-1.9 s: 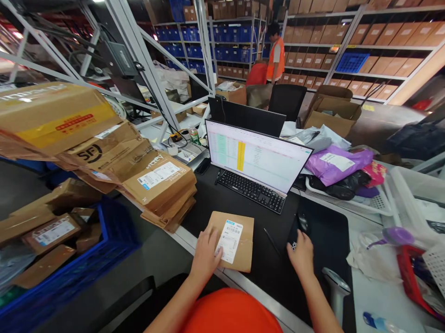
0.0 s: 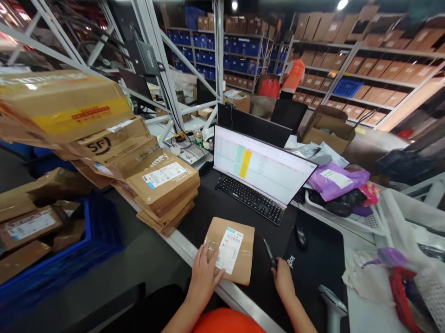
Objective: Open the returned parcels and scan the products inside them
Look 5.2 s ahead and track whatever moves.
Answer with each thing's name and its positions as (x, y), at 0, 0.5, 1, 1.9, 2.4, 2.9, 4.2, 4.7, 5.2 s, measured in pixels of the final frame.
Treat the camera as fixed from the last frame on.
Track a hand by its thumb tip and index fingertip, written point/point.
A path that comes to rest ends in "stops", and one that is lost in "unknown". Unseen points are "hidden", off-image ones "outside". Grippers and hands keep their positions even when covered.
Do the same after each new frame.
brown cardboard shipping box with white label: (229, 250) (231, 248) (227, 250) (231, 248) (232, 250) (231, 251) (228, 257) (228, 257) (231, 263)
black utility knife: (270, 254) (248, 238) (173, 263) (270, 250) (260, 239) (269, 236) (264, 241) (284, 277) (293, 276)
left hand: (217, 264)/(218, 248) (226, 272)/(223, 254) (227, 274)/(221, 258) (233, 268)/(226, 241) (217, 284)/(225, 249) (221, 285)/(223, 253) (223, 266)/(229, 250) (232, 247)/(242, 225) (234, 259)/(246, 236)
right hand: (273, 265)/(271, 256) (264, 238)/(262, 227) (224, 243)/(217, 237) (286, 251)/(280, 241) (244, 242)/(251, 226) (244, 241)/(251, 227) (246, 237)/(250, 225) (272, 271)/(266, 261) (277, 278)/(269, 268)

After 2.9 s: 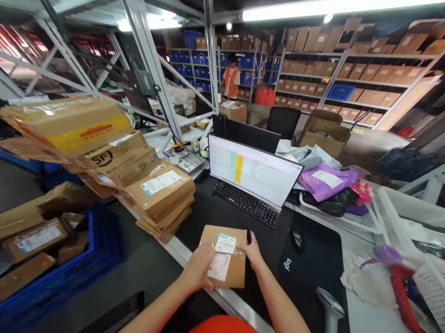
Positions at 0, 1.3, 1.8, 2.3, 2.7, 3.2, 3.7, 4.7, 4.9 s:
brown cardboard shipping box with white label: (224, 255) (221, 261) (221, 261) (224, 266) (226, 269) (220, 272) (219, 274) (222, 241) (223, 241)
black utility knife: (249, 233) (248, 232) (254, 269) (258, 275) (261, 278) (279, 258) (259, 273) (236, 276) (231, 280)
left hand: (214, 289)/(217, 258) (216, 270)/(222, 254) (225, 252)/(236, 229) (227, 263)/(239, 240) (228, 268)/(241, 242) (222, 271)/(235, 244) (222, 271)/(234, 245) (218, 237)/(197, 219) (219, 236)/(197, 219)
right hand: (237, 244)/(245, 231) (238, 240)/(243, 229) (264, 273)/(258, 264) (268, 280)/(262, 270) (271, 281)/(265, 272) (289, 269)/(284, 260) (270, 278)/(266, 268) (242, 286)/(236, 280) (236, 291)/(230, 288)

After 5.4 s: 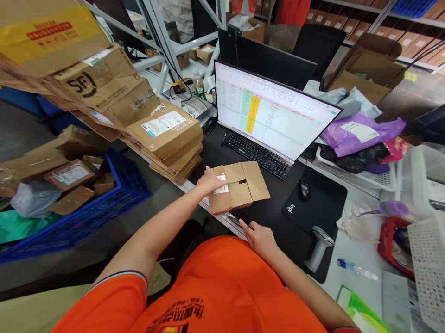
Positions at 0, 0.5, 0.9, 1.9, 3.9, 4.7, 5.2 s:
brown cardboard shipping box with white label: (233, 187) (231, 189) (232, 190) (220, 192) (234, 212) (235, 208) (234, 206)
black utility knife: (235, 220) (265, 203) (284, 197) (282, 201) stops
right hand: (248, 230)/(240, 219) (270, 216)/(267, 206) (285, 204)/(287, 199) (239, 201)/(241, 190) (250, 244)/(246, 247) (254, 228)/(248, 223) (237, 200)/(240, 193)

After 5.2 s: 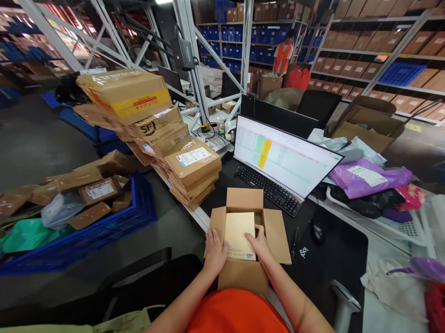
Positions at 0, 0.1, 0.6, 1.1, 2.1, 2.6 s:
brown cardboard shipping box with white label: (243, 240) (243, 238) (252, 240) stops
gray handheld barcode scanner: (344, 302) (344, 302) (344, 302) (344, 307) (327, 277) (332, 285)
cream-colored product box: (240, 235) (239, 235) (261, 248) (238, 221) (235, 224) (233, 230)
left hand: (223, 242)/(213, 230) (225, 239)/(213, 230) (250, 271)/(248, 237) (239, 226)/(230, 222) (235, 235)/(224, 226) (231, 242)/(221, 228)
right hand: (247, 233)/(251, 225) (246, 237)/(253, 225) (275, 280)/(294, 252) (332, 296)/(338, 302) (317, 274)/(322, 282) (324, 274)/(347, 270)

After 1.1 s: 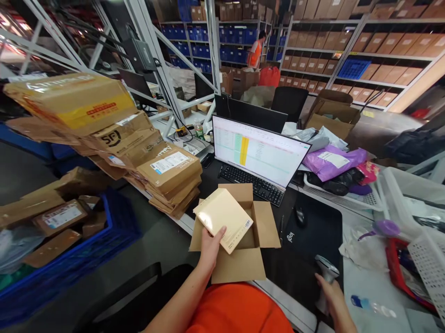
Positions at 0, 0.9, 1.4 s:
gray handheld barcode scanner: (326, 276) (310, 253) (314, 259)
cream-colored product box: (224, 219) (222, 223) (220, 229)
left hand: (225, 224)/(216, 222) (222, 234)/(211, 227) (219, 241)/(208, 230)
right hand: (316, 269)/(322, 273) (301, 253)/(307, 259) (308, 251)/(326, 244)

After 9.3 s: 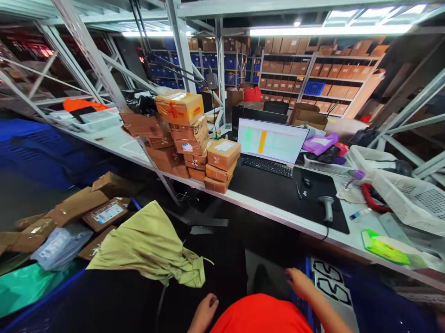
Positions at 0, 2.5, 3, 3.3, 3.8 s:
gray handheld barcode scanner: (327, 205) (292, 181) (310, 190) (321, 195) (337, 203)
taped brown parcel with shipping label: (224, 153) (268, 181) (266, 180) (260, 180) (261, 180)
left hand: (216, 302)/(217, 303) (256, 193)/(265, 177) (257, 192)/(261, 180) (244, 185)/(249, 184) (265, 186)/(264, 179)
right hand: (291, 282)/(284, 275) (292, 185)/(285, 182) unknown

